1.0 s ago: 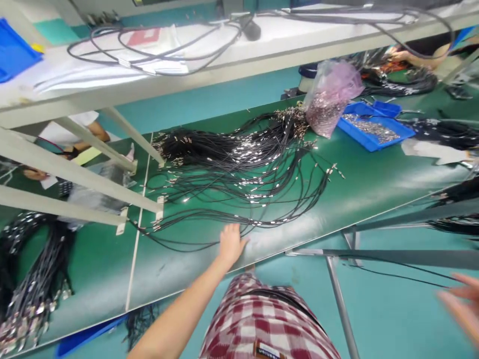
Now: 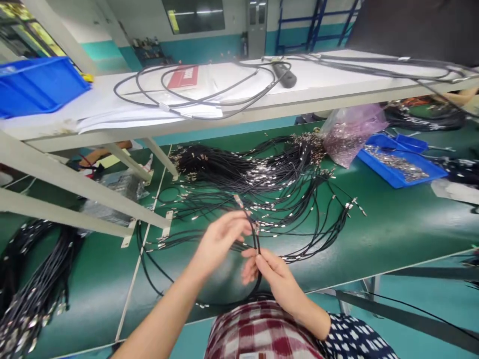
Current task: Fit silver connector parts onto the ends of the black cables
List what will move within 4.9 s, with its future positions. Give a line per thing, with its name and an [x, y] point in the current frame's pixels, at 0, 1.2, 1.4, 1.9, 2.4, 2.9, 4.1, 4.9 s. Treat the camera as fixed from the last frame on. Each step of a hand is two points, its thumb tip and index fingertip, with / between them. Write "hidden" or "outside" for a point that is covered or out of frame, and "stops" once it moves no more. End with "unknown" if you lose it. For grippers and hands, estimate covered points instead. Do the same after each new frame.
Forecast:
black cable with silver ends: [236, 302] [244, 281] [244, 281] [248, 278] [254, 284] [254, 283] [248, 292] [245, 294]
left hand: [244, 231]/[250, 224] [279, 253]/[280, 258] [275, 248]/[275, 267] [263, 241]/[271, 253] [277, 264]/[290, 271] [274, 261]/[278, 265] [266, 262]/[268, 268] [261, 263]/[261, 277]
right hand: [256, 255]/[243, 257] [271, 229]/[279, 246] [270, 235]/[280, 250] [294, 214]/[290, 229] [269, 237]/[285, 254] [274, 235]/[286, 257] [260, 241]/[270, 258] [258, 258]/[263, 261]

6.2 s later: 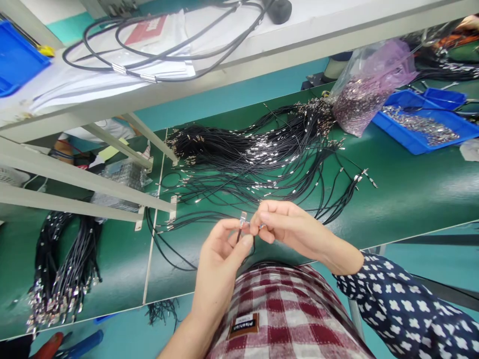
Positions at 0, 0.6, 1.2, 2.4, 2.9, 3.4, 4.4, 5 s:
left hand: [254, 236]/[248, 231] [260, 239]/[251, 242] [261, 240]/[250, 245] unknown

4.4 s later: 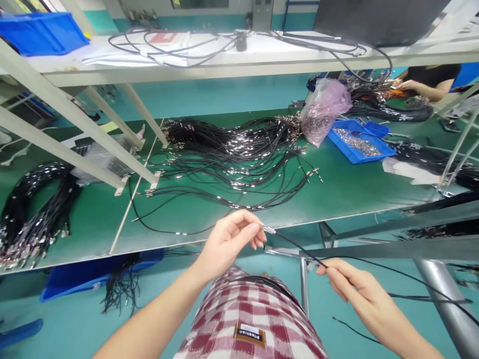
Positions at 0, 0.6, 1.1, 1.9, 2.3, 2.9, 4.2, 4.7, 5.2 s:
black cable with silver ends: [374, 264] [450, 303] [458, 300] [375, 292] [305, 212] [305, 212] hidden hidden hidden
black cable with silver ends: [180, 233] [180, 233] [180, 233] [185, 233] [179, 236] [173, 209] [215, 196] [232, 225] [215, 179]
left hand: [261, 225]/[263, 231] [322, 237]/[314, 240] [329, 239]/[317, 242] [231, 212]/[228, 212] [210, 225]/[205, 230] [211, 182]/[210, 182] [205, 188]/[201, 198] [141, 199]/[149, 200] [177, 159]/[184, 166]
right hand: [328, 272]/[319, 279] [309, 264]/[300, 284] [312, 266]/[303, 287] [294, 263]/[294, 265] [243, 183]/[242, 185] [218, 172]/[218, 182] unknown

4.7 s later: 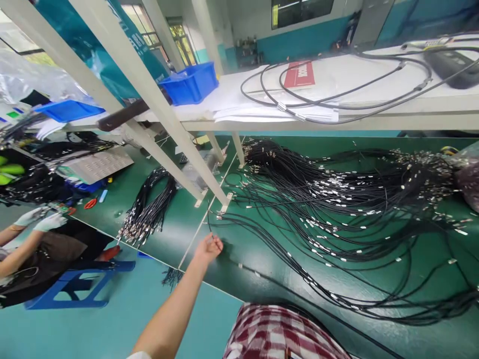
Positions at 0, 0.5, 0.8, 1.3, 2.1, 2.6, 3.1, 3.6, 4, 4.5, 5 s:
black cable with silver ends: [299, 296] [349, 308] [389, 341] [380, 335] [396, 345] [394, 345] [383, 342] [386, 344] [387, 343] [390, 346] [393, 347]
left hand: [215, 228]/[220, 229] [287, 253]/[291, 260] [354, 288]/[367, 312] [355, 291]/[359, 298] [354, 305]/[363, 315] [361, 311]/[371, 318] [359, 303]/[351, 326] [360, 300]/[353, 322] [354, 301]/[349, 324] [356, 301]/[349, 323] [359, 303]/[349, 324]

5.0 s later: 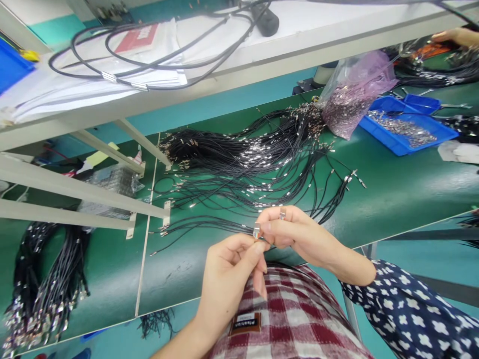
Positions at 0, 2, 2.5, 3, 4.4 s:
black cable with silver ends: [278, 263] [260, 252] [267, 262] stops
left hand: [264, 244]/[264, 264] [185, 240]/[184, 240] [266, 235]/[266, 239] [187, 214]/[184, 209] [277, 231]/[278, 244]
right hand: [261, 227]/[265, 240] [352, 206]/[353, 206] [283, 233]/[284, 233] [368, 213]/[364, 212] [284, 239]/[279, 250]

